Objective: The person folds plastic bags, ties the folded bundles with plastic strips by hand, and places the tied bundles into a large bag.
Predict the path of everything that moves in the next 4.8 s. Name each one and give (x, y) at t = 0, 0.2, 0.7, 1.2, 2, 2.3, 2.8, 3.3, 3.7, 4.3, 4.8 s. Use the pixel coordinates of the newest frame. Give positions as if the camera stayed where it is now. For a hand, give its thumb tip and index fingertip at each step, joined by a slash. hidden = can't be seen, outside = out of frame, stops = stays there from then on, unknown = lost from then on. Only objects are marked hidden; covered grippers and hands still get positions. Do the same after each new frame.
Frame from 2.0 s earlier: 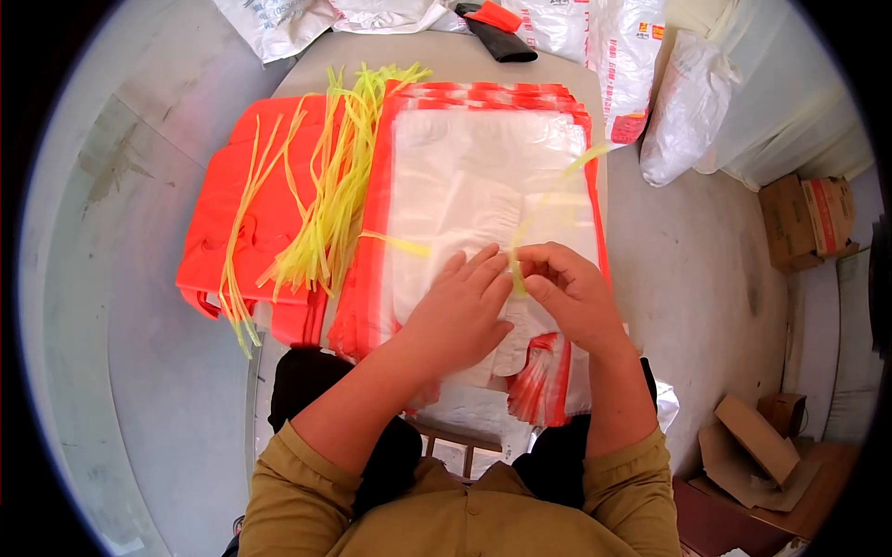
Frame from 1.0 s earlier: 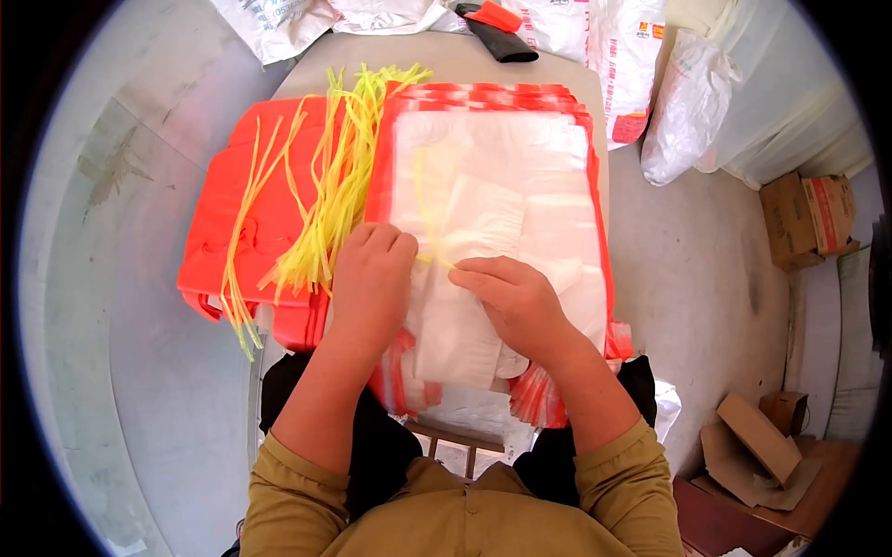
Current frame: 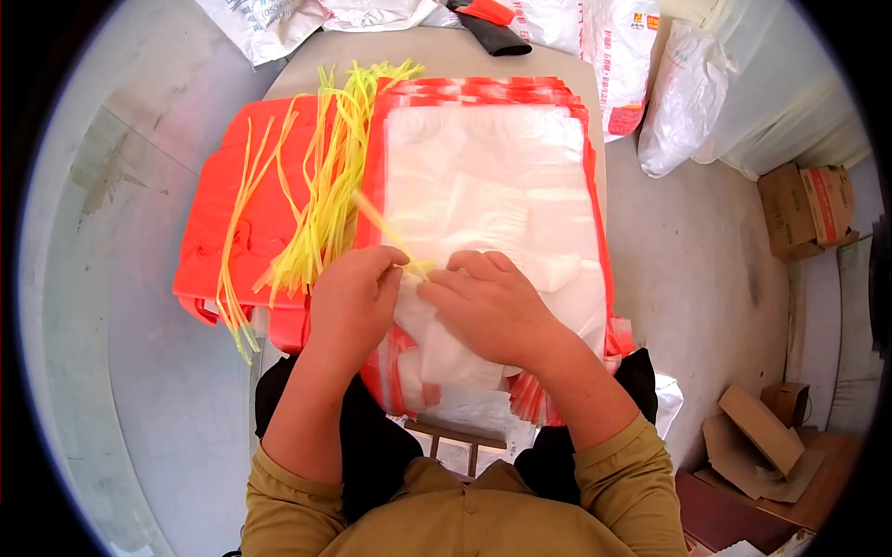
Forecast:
yellow plastic strip: (418, 272) (425, 270) (444, 271) (456, 259) (455, 267) (453, 266) (457, 266) (454, 264) (464, 274) (463, 271) (465, 267)
left hand: (395, 271)/(396, 261) (395, 281)/(397, 269) (446, 291)/(456, 258) (449, 265)/(442, 263) (432, 264)/(437, 258) (419, 262)/(417, 262) (425, 262)/(411, 267) (431, 267)/(424, 263) (463, 306)/(469, 290) (441, 275)/(442, 264) (451, 278)/(447, 271)
right hand: (445, 309)/(429, 292) (457, 295)/(445, 283) (457, 284)/(450, 273) (479, 275)/(469, 259) (482, 275)/(469, 259) (485, 274)/(479, 262) (485, 275)/(496, 271) (468, 270)/(473, 265) (462, 283)/(456, 272) (466, 279)/(463, 269) (470, 274)/(458, 253)

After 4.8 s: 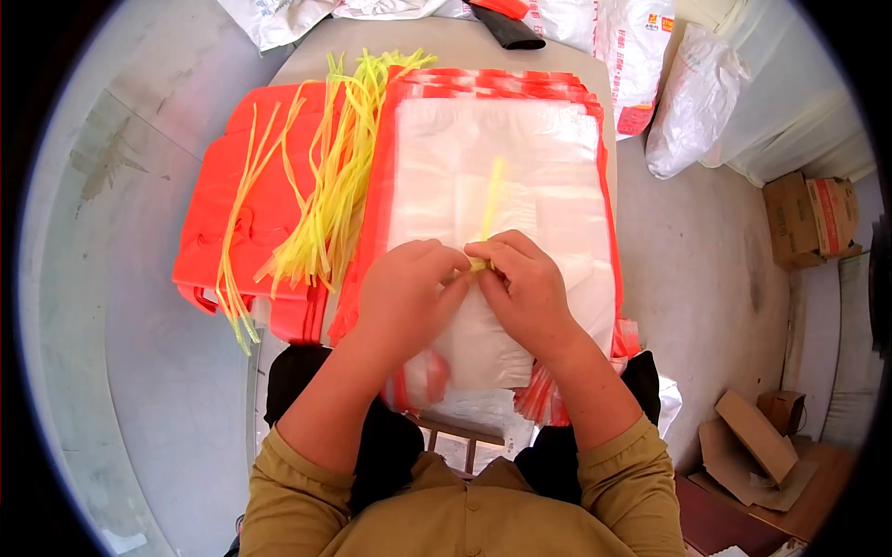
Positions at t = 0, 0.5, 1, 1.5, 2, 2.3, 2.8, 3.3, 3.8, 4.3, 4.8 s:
folded white plastic bag bundle: (485, 284) (483, 284) (487, 283) (486, 283) (494, 284) (492, 274) (468, 278) (495, 263) (507, 269) (536, 301) (557, 305)
yellow plastic strip: (477, 263) (471, 264) (467, 269) (464, 272) (480, 272) (476, 256) (468, 271) (489, 265) (507, 276) (534, 305) (557, 305)
left hand: (462, 274)/(458, 266) (454, 266)/(450, 259) (454, 265)/(453, 259) (429, 249)/(430, 245) (453, 285)/(454, 267) (459, 291)/(446, 258) (454, 276)/(461, 248) (488, 296)/(484, 255) (497, 304)/(488, 260) (502, 323)/(497, 273) (537, 348)/(530, 298)
right hand: (482, 270)/(471, 248) (480, 271)/(468, 243) (483, 277)/(470, 268) (488, 289)/(481, 288) (534, 259)/(534, 226) (536, 273)/(518, 229) (512, 272)/(519, 222) (530, 262)/(556, 201) (560, 245)/(577, 193) (617, 232)/(589, 194) (589, 234)/(613, 191)

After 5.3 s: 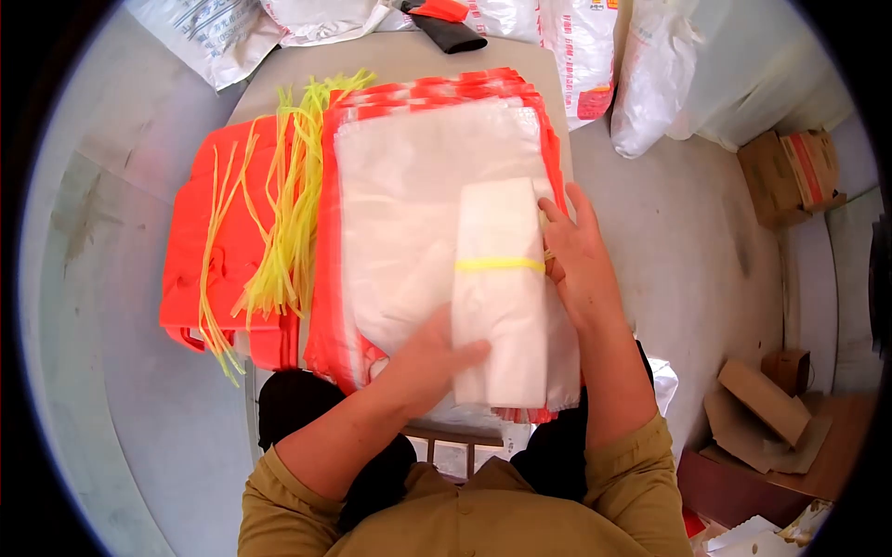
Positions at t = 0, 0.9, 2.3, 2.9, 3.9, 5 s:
folded white plastic bag bundle: (500, 285) (495, 280) (477, 283) (614, 252) (596, 429) (600, 422)
yellow plastic strip: (500, 263) (492, 260) (477, 281) (615, 231) (598, 426) (603, 419)
left hand: (487, 344)/(484, 303) (487, 333)/(480, 290) (452, 300)/(447, 254) (429, 285)/(426, 232) (405, 281)/(416, 235) (410, 284)/(421, 237)
right hand: (546, 220)/(565, 188) (521, 286)/(516, 253) (498, 312)/(499, 253) (634, 279)/(642, 220) (596, 439)/(616, 424) (575, 429)/(583, 417)

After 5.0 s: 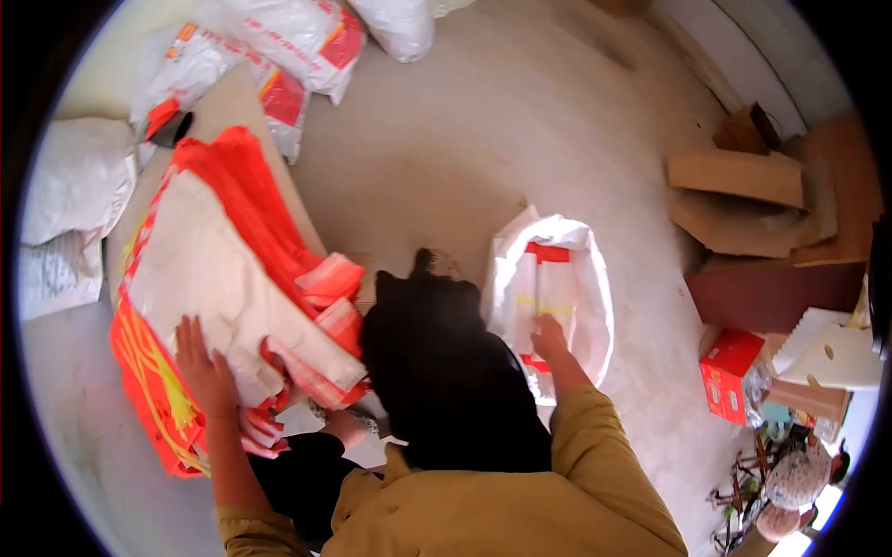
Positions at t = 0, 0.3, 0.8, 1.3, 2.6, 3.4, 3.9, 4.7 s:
white plastic bags with handles: (216, 285) (216, 285) (216, 285) (216, 285) (210, 304) stops
left hand: (212, 350)/(194, 317) (219, 348)/(195, 318) (218, 349)/(189, 324) (217, 360)/(180, 330) (191, 387)/(185, 370) (201, 364)/(196, 349) (202, 359)/(185, 320) (170, 381)/(177, 358)
right hand: (530, 337)/(532, 319) (534, 317)/(537, 302) (489, 233)/(491, 207) (219, 347)/(178, 311) (254, 340)/(250, 336) (244, 364)/(231, 363) (242, 363)/(230, 365) (221, 354)/(208, 355)

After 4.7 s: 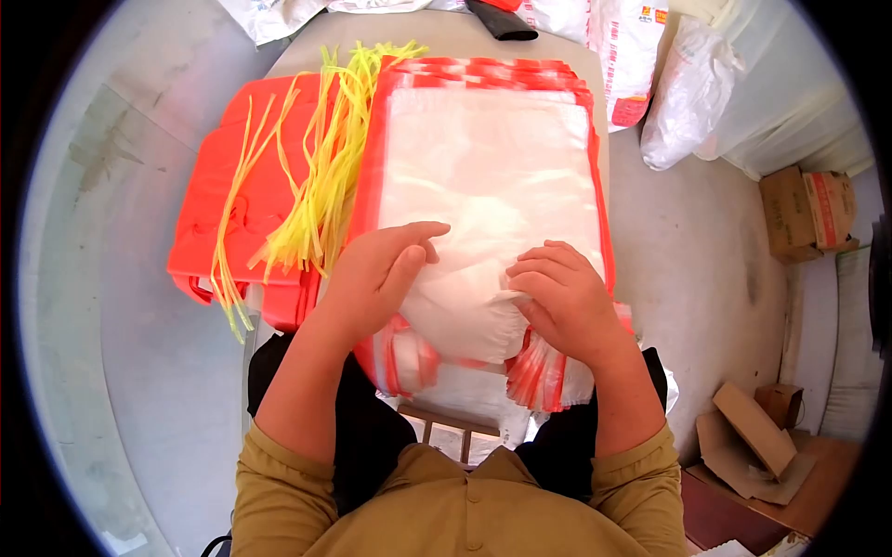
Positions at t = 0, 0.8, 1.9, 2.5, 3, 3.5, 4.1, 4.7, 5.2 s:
left hand: (419, 250)/(440, 232) (490, 296)/(493, 280) (494, 282)/(471, 289) (487, 318)/(507, 302) (486, 322)/(499, 308) (486, 327)/(492, 314) (495, 314)/(505, 303) (505, 287)/(502, 253) (474, 296)/(491, 261)
right hand: (524, 296)/(520, 286) (538, 277)/(538, 264) (596, 277)/(587, 244) (579, 268)/(553, 271) (539, 250)/(510, 251) (549, 248)/(538, 228) (544, 270)/(532, 254) (535, 300)/(524, 273) (532, 287)/(519, 264)

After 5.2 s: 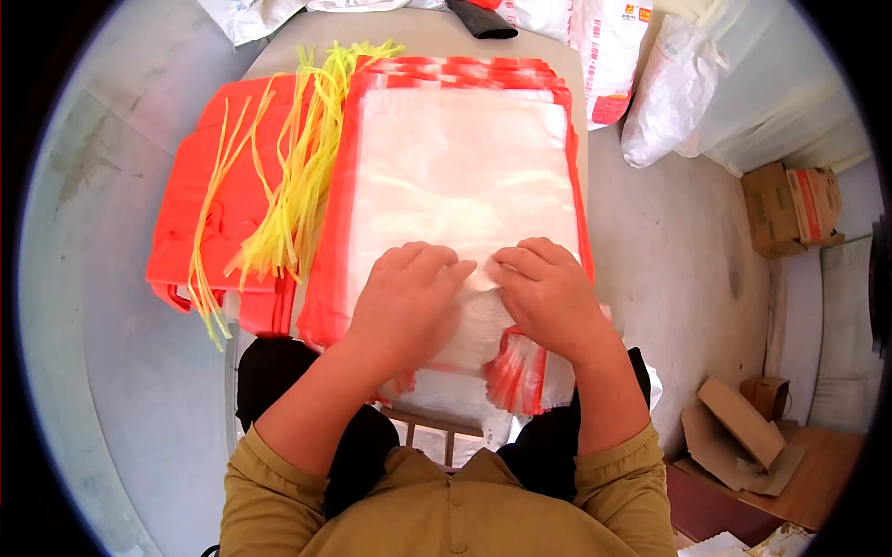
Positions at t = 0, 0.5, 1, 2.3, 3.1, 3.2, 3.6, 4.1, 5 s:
white plastic bags with handles: (464, 212) (458, 212) (458, 212) (456, 220) (465, 229) (466, 230) (468, 252) (471, 254) (463, 256)
left hand: (449, 302)/(465, 266) (418, 282)/(428, 258) (408, 286)/(413, 263) (391, 253)/(369, 223) (407, 276)/(429, 227) (402, 272)/(429, 232) (390, 292)/(419, 263) (378, 248)/(377, 246) (381, 235)/(377, 203)
right hand: (509, 291)/(494, 268) (511, 286)/(499, 265) (518, 285)/(505, 269) (507, 223)/(515, 201) (539, 265)/(514, 235) (541, 266)/(518, 239) (563, 284)/(546, 267) (567, 248)/(556, 246) (538, 226)/(547, 189)

